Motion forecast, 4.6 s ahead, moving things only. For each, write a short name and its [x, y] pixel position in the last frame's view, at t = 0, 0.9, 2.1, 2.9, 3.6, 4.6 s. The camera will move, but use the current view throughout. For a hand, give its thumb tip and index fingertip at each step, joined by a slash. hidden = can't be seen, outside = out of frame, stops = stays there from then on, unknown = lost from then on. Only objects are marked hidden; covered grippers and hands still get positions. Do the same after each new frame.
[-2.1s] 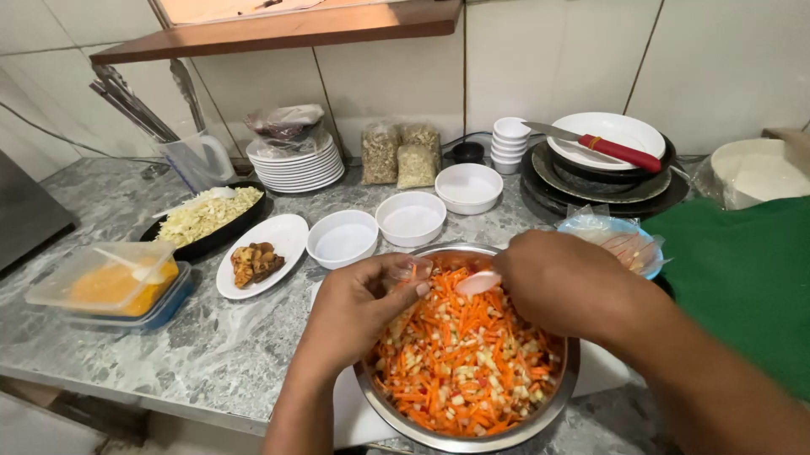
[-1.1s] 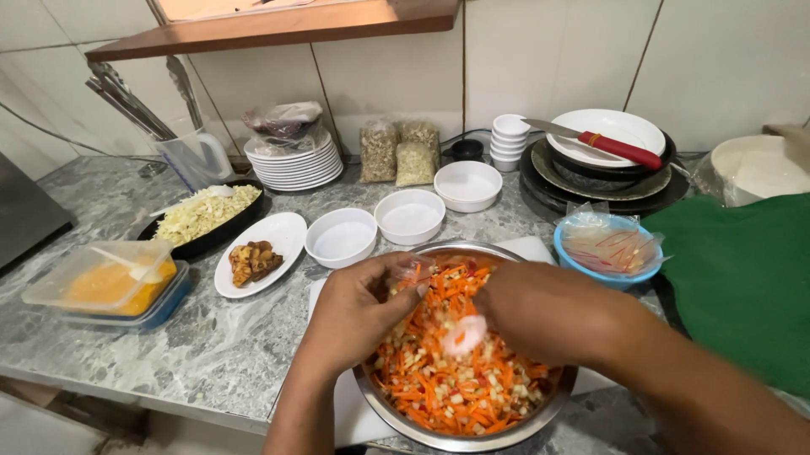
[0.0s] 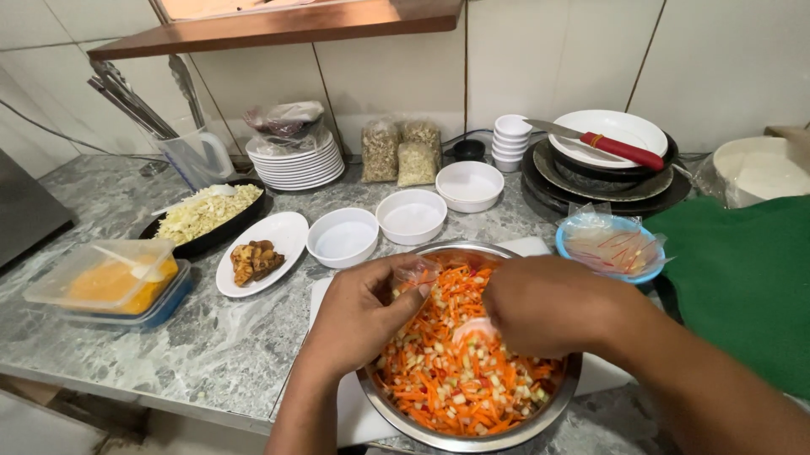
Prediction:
pale pink plastic spoon: [478, 329] [490, 288] [422, 272] [437, 265] [473, 262] [476, 318]
left hand: [423, 289]/[427, 267] [436, 305]/[432, 268] [436, 306]/[428, 259] [435, 305]/[430, 263] [431, 304]/[431, 262] [427, 287]/[413, 247]
right hand: [526, 326]/[529, 337] [513, 280]/[550, 297] [443, 245]/[468, 253] [478, 261]/[495, 274] [508, 260]/[531, 264] [504, 299]/[512, 312]

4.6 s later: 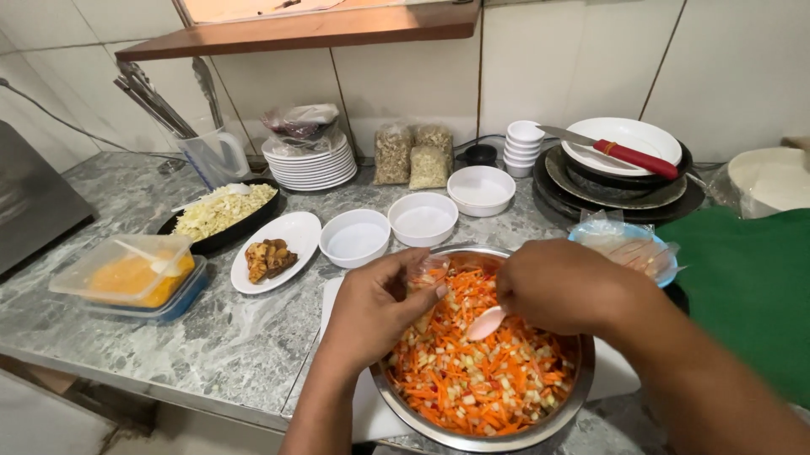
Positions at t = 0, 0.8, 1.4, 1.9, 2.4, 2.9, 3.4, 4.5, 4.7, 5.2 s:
small clear zip bag with red seal: [425, 281] [434, 283] [473, 294] [468, 282] [477, 290] [484, 290] [507, 249] [478, 297] [469, 288] [413, 262]
left hand: [441, 289]/[428, 249] [457, 290]/[446, 263] [435, 280]/[406, 220] [489, 321]/[487, 286] [490, 336]/[486, 302] [475, 324]/[480, 306] [441, 308]/[435, 310] [491, 314]/[497, 269] [516, 324]/[474, 266] [438, 275]/[416, 260]
right hand: [517, 303]/[524, 316] [453, 283]/[468, 287] [500, 266]/[491, 280] [484, 280]/[484, 244] [490, 268]/[505, 264] [496, 257]/[511, 253] [511, 216]/[540, 212] [496, 269]/[503, 268] [491, 261]/[505, 257] [538, 292]/[500, 294]

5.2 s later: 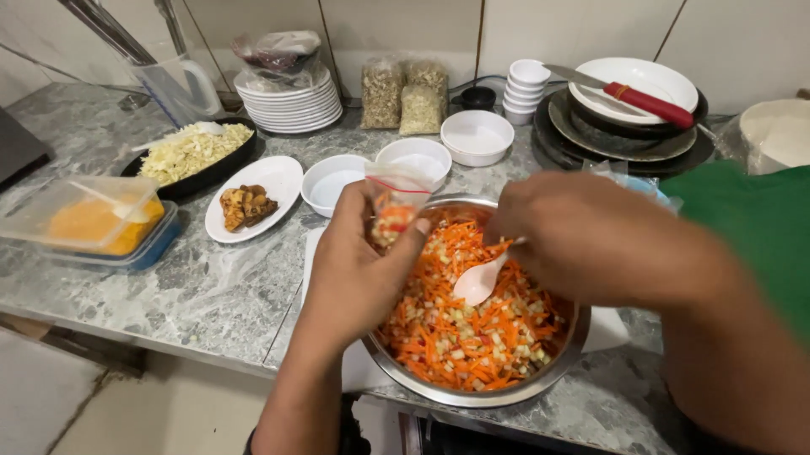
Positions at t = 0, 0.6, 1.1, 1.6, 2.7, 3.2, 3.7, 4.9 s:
pale pink plastic spoon: [485, 276] [470, 265] [402, 261] [504, 309] [481, 299] [462, 302] hidden [451, 289]
small clear zip bag with red seal: [395, 210] [377, 201] [359, 200] [375, 203] [385, 216] [384, 213] [375, 206] [386, 221]
left hand: [421, 225]/[398, 208] [407, 206]/[389, 190] [382, 199]/[375, 179] [395, 206]/[389, 190] [409, 226]/[406, 206] [406, 225]/[403, 205] [395, 215]/[390, 191] [410, 227]/[395, 194]
right hand: [528, 246]/[488, 246] [505, 263]/[510, 265] [422, 254]/[429, 264] [566, 314]/[555, 325] [511, 302]/[520, 293] [485, 298]/[494, 300] [446, 259]/[434, 242] [482, 273]/[507, 285]

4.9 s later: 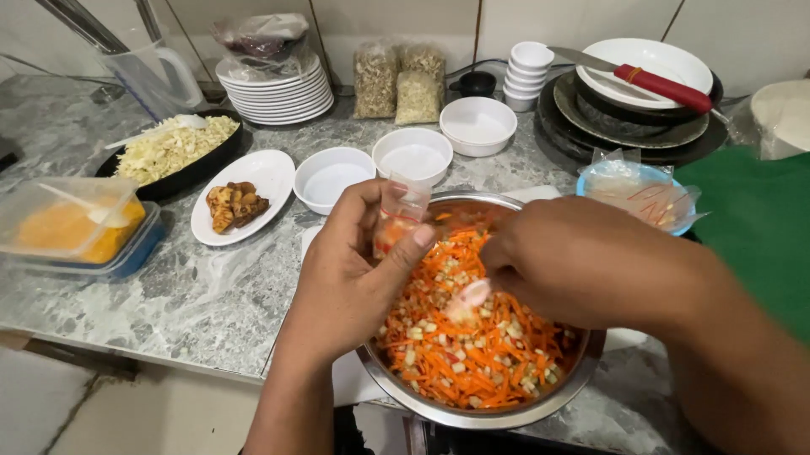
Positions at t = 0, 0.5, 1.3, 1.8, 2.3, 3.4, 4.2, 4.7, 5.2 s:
pale pink plastic spoon: [471, 297] [474, 273] [513, 239] [469, 242] [461, 245] [481, 217] [453, 273] [471, 267] [501, 237]
small clear zip bag with red seal: [399, 225] [407, 228] [424, 240] [429, 267] [439, 266] [396, 227] [397, 229] [407, 241] [424, 257]
left hand: [426, 232]/[406, 194] [430, 241]/[418, 198] [451, 256]/[452, 230] [464, 282]/[459, 227] [469, 282]/[459, 226] [414, 231]/[404, 204] [418, 233]/[417, 220] [431, 246]/[412, 207] [438, 275]/[428, 250]
right hand: [502, 277]/[529, 290] [499, 266]/[522, 273] [533, 218]/[550, 241] [496, 226]/[539, 232] [471, 230]/[523, 230] [514, 202]/[524, 214] [484, 266]/[486, 279] [496, 240]/[507, 257] [536, 215]/[552, 240]

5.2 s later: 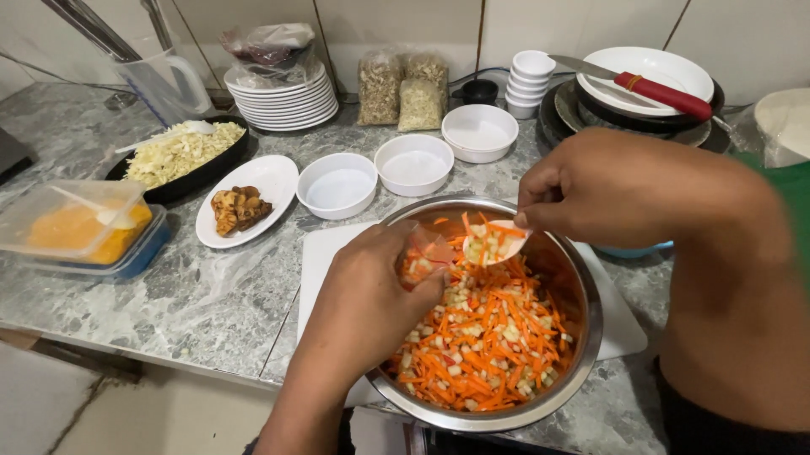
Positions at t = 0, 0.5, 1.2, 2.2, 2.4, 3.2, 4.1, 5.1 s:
pale pink plastic spoon: [499, 240] [469, 235] [444, 235] [434, 248] [432, 240] [441, 234] [447, 221] [446, 238]
left hand: [436, 278]/[427, 253] [438, 282]/[431, 264] [436, 279]/[434, 228] [440, 279]/[435, 226] [435, 280]/[434, 249] [436, 273]/[440, 214] [437, 271]/[436, 227] [436, 272]/[439, 225]
right hand: [533, 218]/[550, 244] [503, 214]/[539, 228] [444, 244]/[471, 224] [444, 219]/[487, 229] [424, 243]/[467, 220] [489, 233]/[495, 246] [499, 214]/[519, 224] [471, 229]/[508, 240]

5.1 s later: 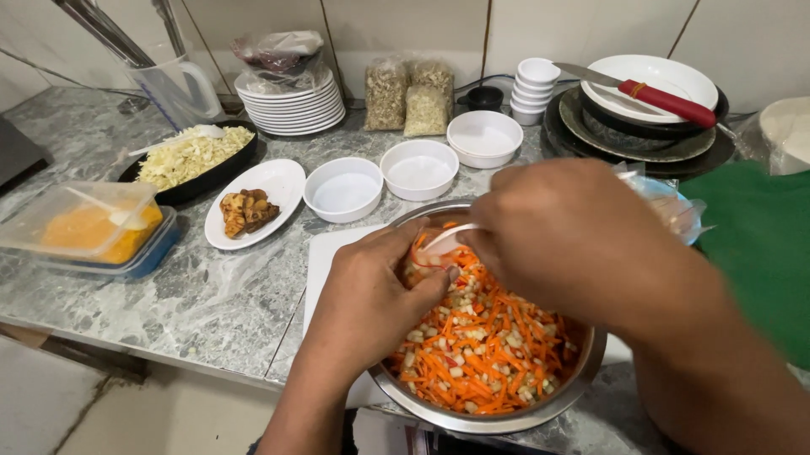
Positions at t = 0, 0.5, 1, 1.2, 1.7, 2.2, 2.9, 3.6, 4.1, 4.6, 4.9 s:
pale pink plastic spoon: [448, 240] [500, 208] [474, 279] [502, 276] stops
small clear zip bag with red seal: [427, 258] [418, 248] [428, 243] [426, 238] [424, 244] [437, 232] [454, 245] [455, 250] [454, 252] [458, 249] [453, 245]
left hand: [439, 274]/[443, 228] [433, 258]/[432, 228] [443, 249]/[438, 224] [444, 246]/[423, 238] [453, 245]/[433, 226] [471, 266]/[450, 234] [490, 282]/[473, 218] [489, 282]/[478, 229] [489, 285]/[480, 234] [492, 281]/[480, 240] [490, 275]/[477, 229]
right hand: [474, 233]/[510, 243] [531, 217]/[550, 205] [494, 251]/[484, 241] [499, 186]/[479, 173] [454, 234]/[435, 229] [473, 217]/[467, 216] [481, 231]/[476, 215] [476, 232]/[461, 222] [484, 228]/[473, 223] [483, 236]/[466, 232] [479, 228]/[471, 221]

